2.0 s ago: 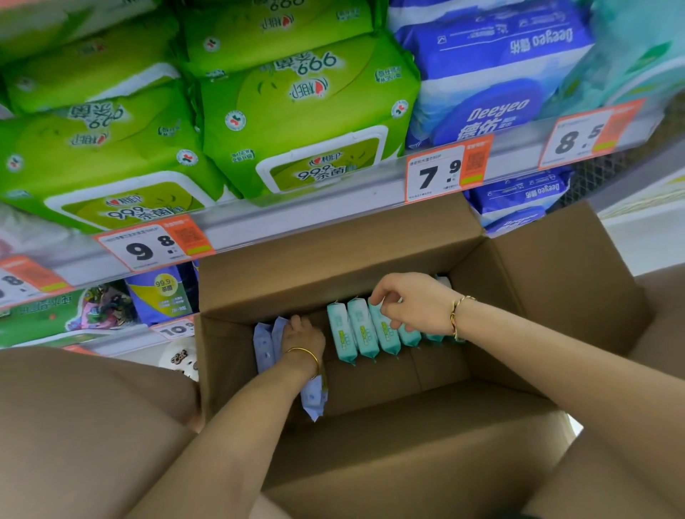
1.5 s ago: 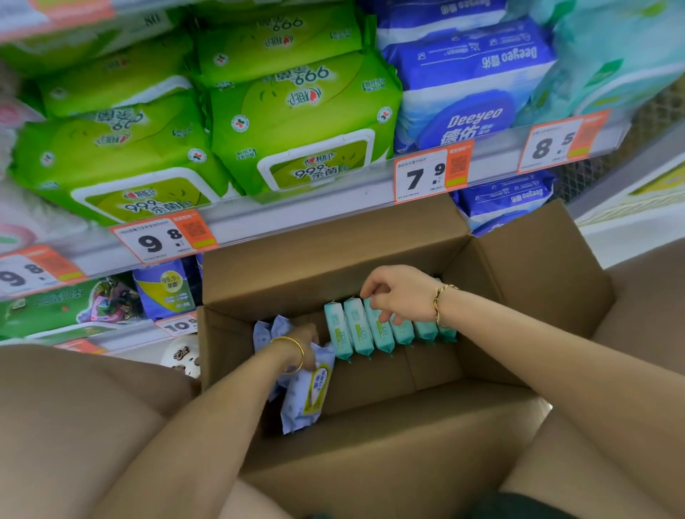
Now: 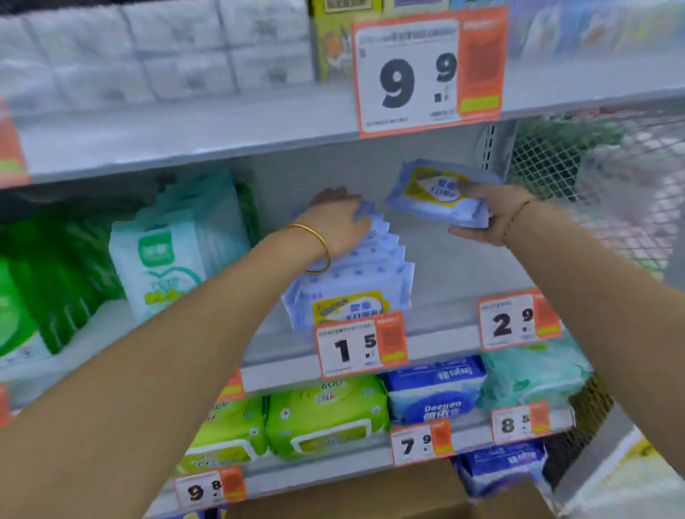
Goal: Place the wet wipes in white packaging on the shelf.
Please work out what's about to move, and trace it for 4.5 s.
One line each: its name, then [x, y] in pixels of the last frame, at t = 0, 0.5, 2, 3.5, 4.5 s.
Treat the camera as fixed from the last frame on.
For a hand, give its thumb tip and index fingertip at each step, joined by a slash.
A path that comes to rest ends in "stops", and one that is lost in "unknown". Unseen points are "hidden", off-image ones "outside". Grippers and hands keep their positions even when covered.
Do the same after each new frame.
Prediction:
white wet wipes pack with yellow label: [441, 193] [352, 199] [314, 248] hidden hidden
white wet wipes pack with yellow label: outside outside outside outside [495, 278]
left hand: [374, 215]/[361, 218] [361, 218]/[354, 204] outside outside [373, 228]/[376, 241]
right hand: [456, 187]/[453, 192] [372, 204]/[375, 205] outside outside [516, 248]/[510, 268]

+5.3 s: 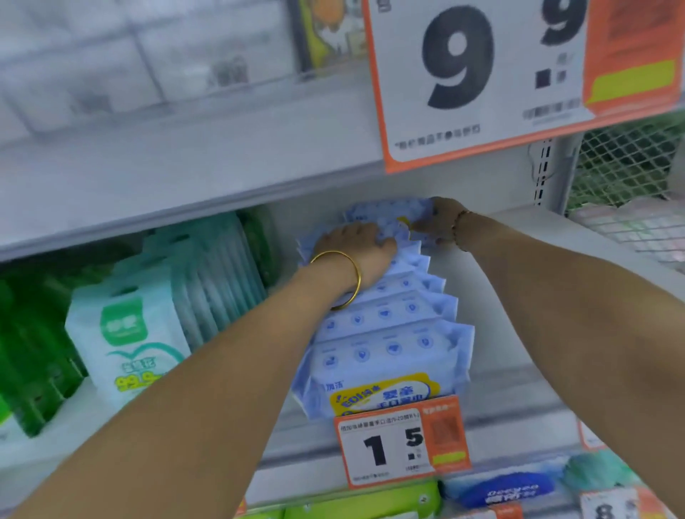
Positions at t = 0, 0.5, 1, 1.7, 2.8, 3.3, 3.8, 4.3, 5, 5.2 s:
white wet wipes pack with yellow label: [391, 213] [343, 220] hidden hidden hidden hidden hidden hidden hidden hidden
white wet wipes pack with yellow label: outside outside outside outside outside outside [377, 379] [378, 358] [382, 399] [382, 399]
left hand: [385, 234]/[372, 243] [375, 232]/[366, 266] outside outside outside [396, 487]/[346, 434] [340, 390]/[289, 348] [336, 376]/[299, 325] outside/[348, 507] outside
right hand: [415, 225]/[418, 212] [449, 207]/[439, 195] outside outside outside [502, 461]/[466, 401] [397, 343]/[412, 305] [404, 351]/[433, 285] outside/[577, 490] outside

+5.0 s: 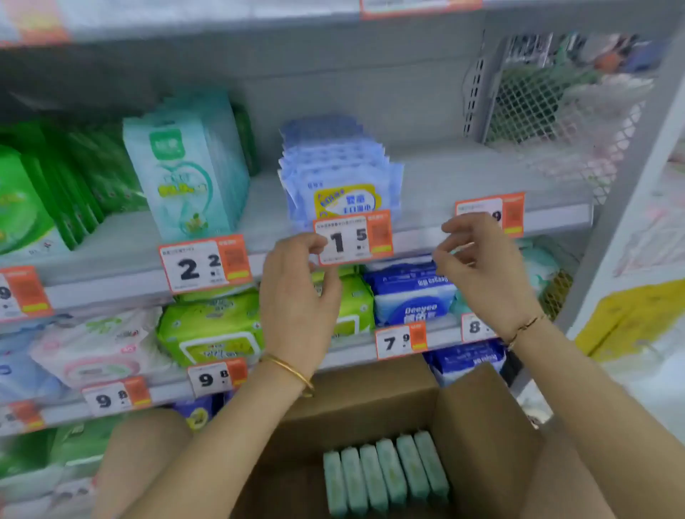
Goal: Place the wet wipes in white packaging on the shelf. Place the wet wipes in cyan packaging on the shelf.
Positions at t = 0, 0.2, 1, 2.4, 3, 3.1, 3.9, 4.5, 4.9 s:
cyan wet wipes pack: [412, 467] [412, 467] [421, 470] [445, 345] [487, 167] [487, 146] [478, 174] stops
cyan wet wipes pack: [431, 463] [431, 463] [431, 463] [431, 463] [431, 463] [431, 463] [431, 463] [431, 463] [453, 455]
left hand: [330, 267]/[325, 242] [373, 390]/[380, 377] [376, 448]/[381, 440] [457, 349]/[436, 326] [490, 175]/[454, 143] [479, 153]/[445, 119] [462, 176]/[440, 145] [430, 396]/[435, 376] [409, 426]/[415, 408]
right hand: [434, 252]/[441, 229] [424, 397]/[420, 385] [442, 498]/[439, 501] [483, 307]/[475, 303] [527, 166]/[539, 132] [522, 144]/[538, 108] [509, 173]/[520, 138] [463, 397]/[453, 377] [455, 480]/[450, 458]

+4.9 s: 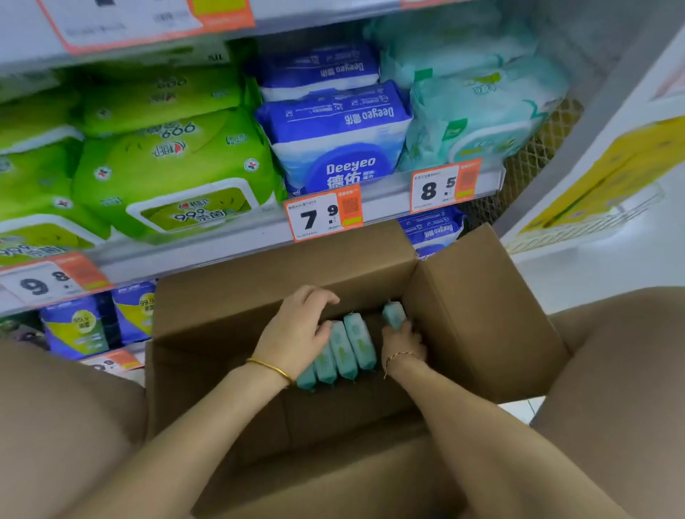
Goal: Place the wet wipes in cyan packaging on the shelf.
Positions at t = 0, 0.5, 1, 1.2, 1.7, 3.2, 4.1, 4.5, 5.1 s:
cyan wet wipes pack: [395, 318] [395, 321] [394, 333] [392, 323] [380, 264] outside outside stops
left hand: [331, 315]/[341, 293] [332, 319]/[339, 301] [336, 317]/[341, 299] [339, 308]/[335, 279] [423, 347]/[383, 230] outside [401, 51]/outside [300, 304]/[305, 283] [305, 306]/[313, 285]
right hand: [388, 351]/[386, 330] [388, 352]/[389, 336] [382, 337]/[386, 320] [399, 327]/[391, 318] [370, 246]/[368, 239] outside [494, 37]/outside [355, 326]/[367, 313] [362, 345]/[379, 333]

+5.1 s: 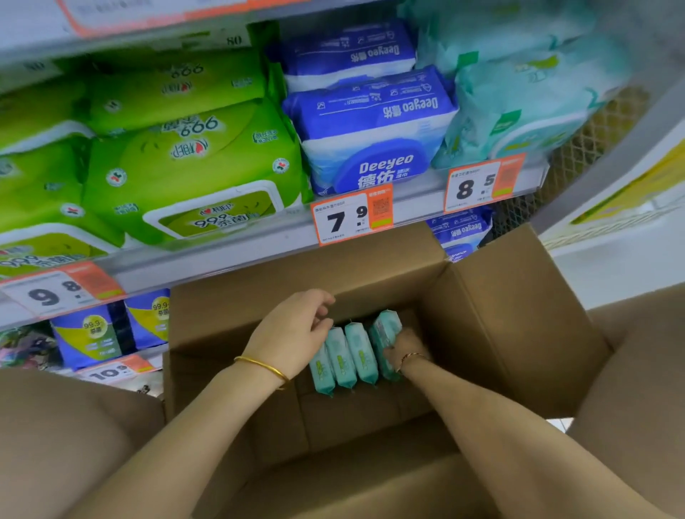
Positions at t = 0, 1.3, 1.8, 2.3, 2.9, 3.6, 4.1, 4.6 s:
cyan wet wipes pack: [387, 340] hidden outside outside stops
cyan wet wipes pack: [362, 352] [362, 352] hidden hidden [361, 351] [374, 358] [382, 315] [498, 133]

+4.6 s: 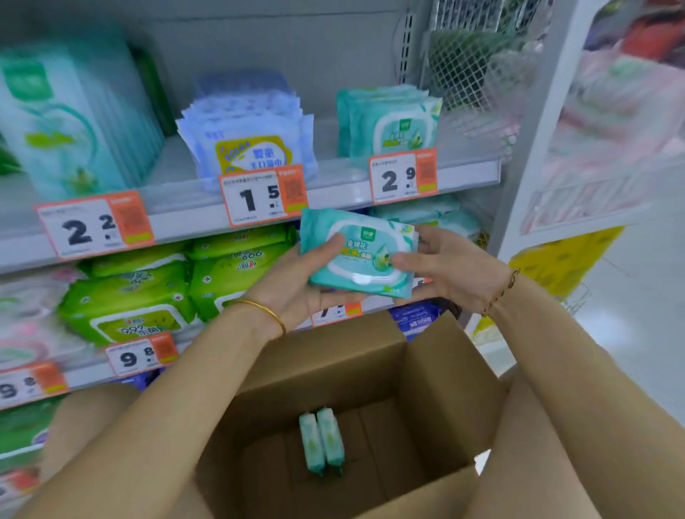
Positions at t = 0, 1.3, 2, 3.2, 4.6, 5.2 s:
cyan wet wipes pack: [359, 253] [373, 78] stops
cyan wet wipes pack: [331, 437] hidden [331, 431] [341, 446] [377, 13] [366, 74]
left hand: [346, 245]/[359, 238] [333, 86]/[343, 86] [292, 391]/[298, 380] [311, 404]/[316, 381] [347, 17]/[342, 26] [338, 86]/[340, 87]
right hand: [393, 263]/[379, 244] [413, 66]/[408, 84] [335, 426]/[325, 412] [333, 411]/[339, 421] [398, 25]/[403, 3] [387, 79]/[390, 95]

